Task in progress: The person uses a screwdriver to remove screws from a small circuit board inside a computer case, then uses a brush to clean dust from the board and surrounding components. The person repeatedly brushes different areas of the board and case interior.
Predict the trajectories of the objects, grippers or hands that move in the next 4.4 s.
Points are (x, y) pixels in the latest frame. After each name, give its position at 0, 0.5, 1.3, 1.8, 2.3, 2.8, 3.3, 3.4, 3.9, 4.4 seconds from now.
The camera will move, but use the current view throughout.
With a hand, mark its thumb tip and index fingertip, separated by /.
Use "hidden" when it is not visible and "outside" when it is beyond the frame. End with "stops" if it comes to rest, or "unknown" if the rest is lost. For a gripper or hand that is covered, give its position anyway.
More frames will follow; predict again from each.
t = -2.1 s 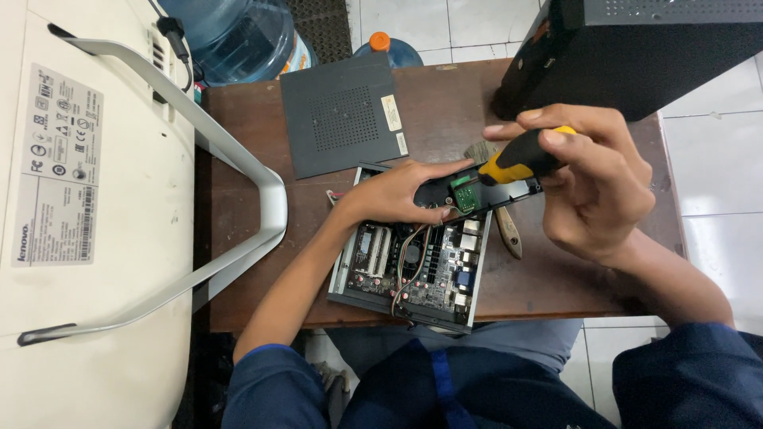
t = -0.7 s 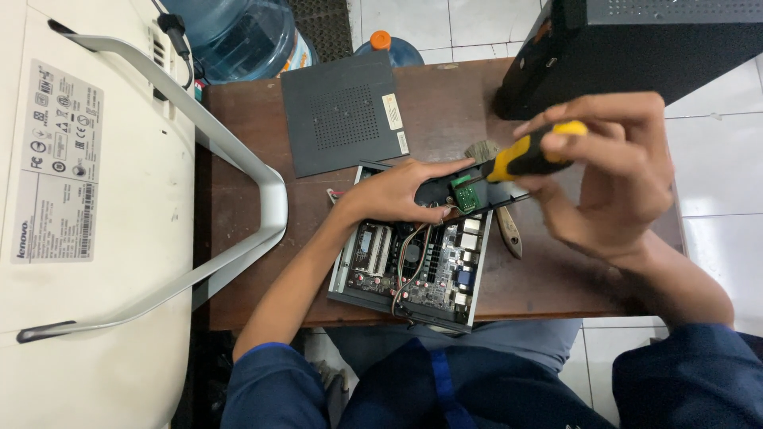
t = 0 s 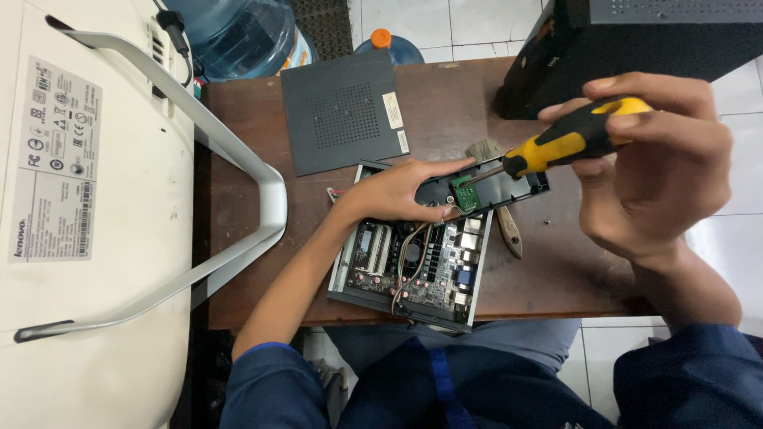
yellow and black screwdriver: (539, 153) (637, 72) (582, 91) (608, 105) (629, 141) (599, 200) (593, 202) stops
wooden-handled brush: (504, 217) (504, 217) (504, 217) (504, 217) (504, 217) (504, 217) (504, 217) (504, 217) (519, 207) (570, 229)
black plastic front panel: (488, 188) (486, 183) (487, 183) (487, 166) (490, 160) (487, 163) (490, 168) stops
small green and orange circuit board: (466, 193) (465, 192) (466, 193) (465, 178) (469, 173) (469, 175) (473, 177) stops
left hand: (452, 214)/(474, 158) (451, 215)/(475, 160) (450, 213)/(477, 160) (451, 198)/(470, 143) (453, 195)/(469, 140) (453, 195)/(470, 139) (456, 199)/(477, 143) (457, 199)/(478, 143) (463, 175)/(477, 141) (448, 174)/(489, 157)
right hand: (589, 152)/(628, 126) (744, 24)/(706, 19) (595, 85)/(617, 40) (625, 112)/(643, 62) (655, 163)/(695, 113) (617, 227)/(636, 210) (577, 234)/(583, 215) (548, 255)/(551, 227) (531, 246)/(527, 224) (629, 270)/(648, 267)

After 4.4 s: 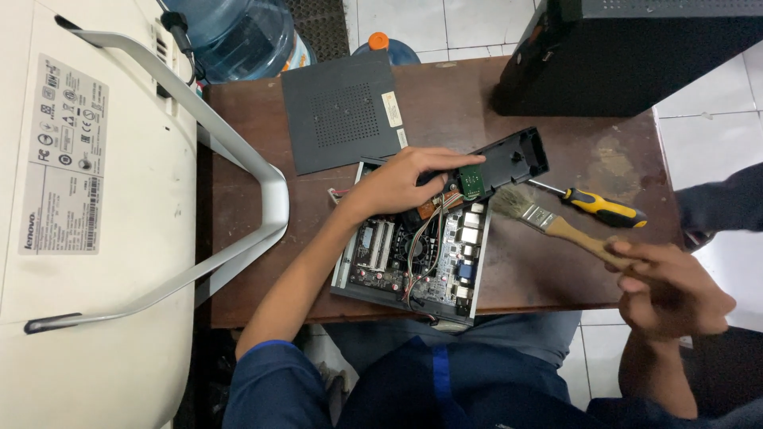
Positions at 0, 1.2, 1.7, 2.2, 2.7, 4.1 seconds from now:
wooden-handled brush: (563, 229) (530, 216) (520, 222) (532, 234) (541, 224) (559, 135)
left hand: (443, 177)/(483, 160) (446, 181)/(482, 162) (447, 181)/(482, 163) (446, 182)/(481, 165) (446, 180)/(481, 165) (452, 184)/(469, 179)
right hand: (624, 270)/(642, 266) (565, 266)/(578, 251) (563, 265)/(571, 251) (583, 274)/(592, 261) (590, 262)/(599, 249) (645, 129)/(631, 122)

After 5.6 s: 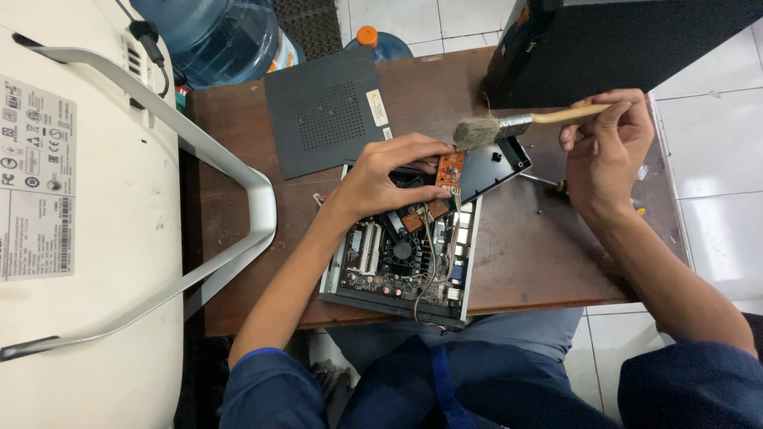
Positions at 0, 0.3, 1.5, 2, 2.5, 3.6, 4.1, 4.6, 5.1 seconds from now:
wooden-handled brush: (536, 120) (558, 105) (521, 133) (509, 142) (529, 128) (531, 138) (534, 125) (534, 126) (540, 115)
small green and orange circuit board: (449, 172) (444, 158) (429, 136) (427, 146) (437, 151) stops
left hand: (446, 195)/(452, 151) (445, 184)/(445, 138) (440, 156)/(435, 114) (444, 171)/(436, 129) (445, 168)/(444, 135) (445, 169)/(440, 137) (446, 170)/(447, 132) (442, 165)/(445, 133) (443, 168)/(444, 138)
right hand: (619, 98)/(600, 105) (628, 87)/(607, 95) (578, 101)/(562, 110) (562, 110)/(550, 119) (597, 95)/(581, 104) (587, 108)/(577, 108) (591, 99)/(580, 101) (592, 99)/(582, 103) (606, 110)/(599, 107)

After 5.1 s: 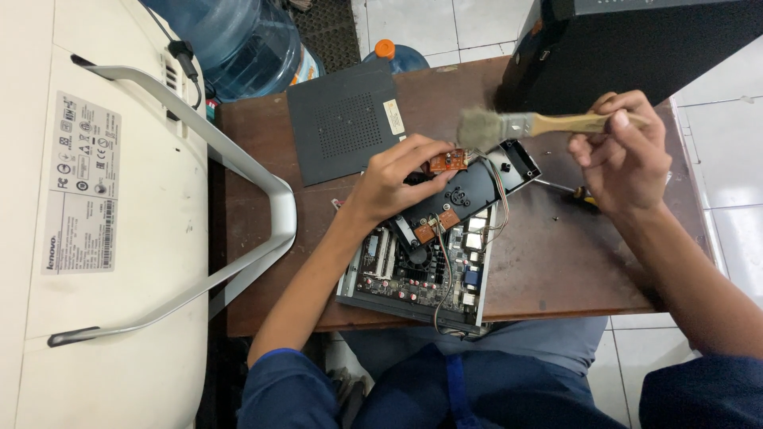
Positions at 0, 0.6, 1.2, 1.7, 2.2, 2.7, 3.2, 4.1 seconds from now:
wooden-handled brush: (548, 124) (542, 145) (546, 135) (545, 138) (544, 144) (546, 138) (543, 140) (551, 128)
right hand: (614, 119)/(608, 115) (605, 132)/(589, 131) (611, 120)/(591, 126) (606, 121)/(587, 124) (608, 121)/(589, 126) (608, 119)/(590, 123) (609, 122)/(587, 126) (620, 115)/(601, 119)

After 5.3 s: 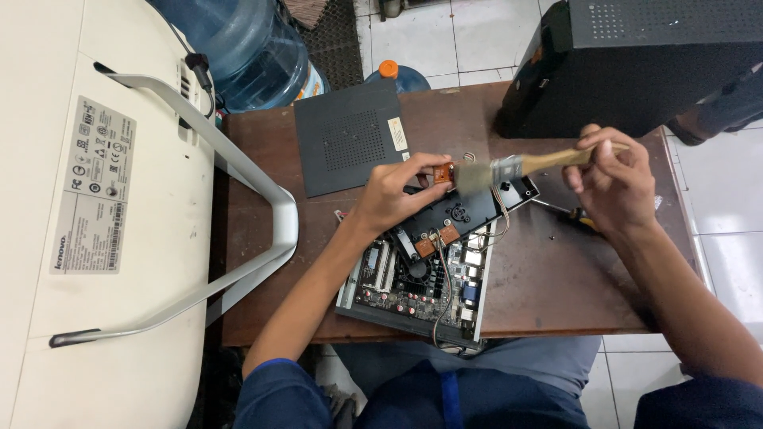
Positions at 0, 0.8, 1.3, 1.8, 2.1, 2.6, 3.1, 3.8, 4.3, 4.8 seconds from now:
wooden-handled brush: (540, 162) (546, 151) (549, 148) (543, 160) (549, 147) (549, 148) (545, 152) (523, 176) (525, 172) (540, 169)
right hand: (600, 147)/(582, 151) (607, 140)/(588, 144) (610, 140)/(593, 142) (604, 149)/(585, 150) (612, 140)/(592, 144) (610, 139)/(590, 142) (607, 142)/(587, 146) (582, 166)/(564, 162) (587, 161)/(565, 161) (603, 177)/(582, 168)

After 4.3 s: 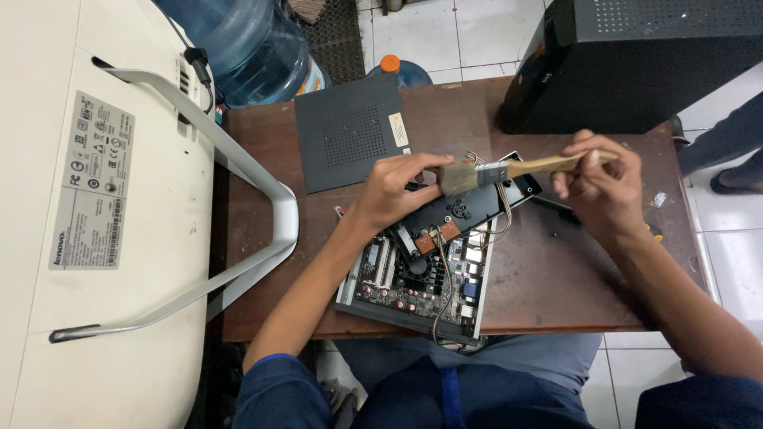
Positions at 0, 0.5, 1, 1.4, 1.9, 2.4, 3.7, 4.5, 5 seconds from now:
wooden-handled brush: (527, 167) (542, 164) (529, 176) (537, 170) (543, 160) (504, 184) (558, 139) (538, 152) (542, 146)
small green and orange circuit board: (441, 173) (441, 173) (446, 173) (440, 173) (446, 174) (457, 171) (448, 162) stops
right hand: (590, 156)/(568, 156) (606, 171)/(585, 162) (586, 168)/(577, 168) (593, 170)/(584, 165) (601, 152)/(593, 157) (570, 183)/(554, 180) (597, 140)/(615, 134) (581, 145)/(580, 143) (584, 138)/(581, 137)

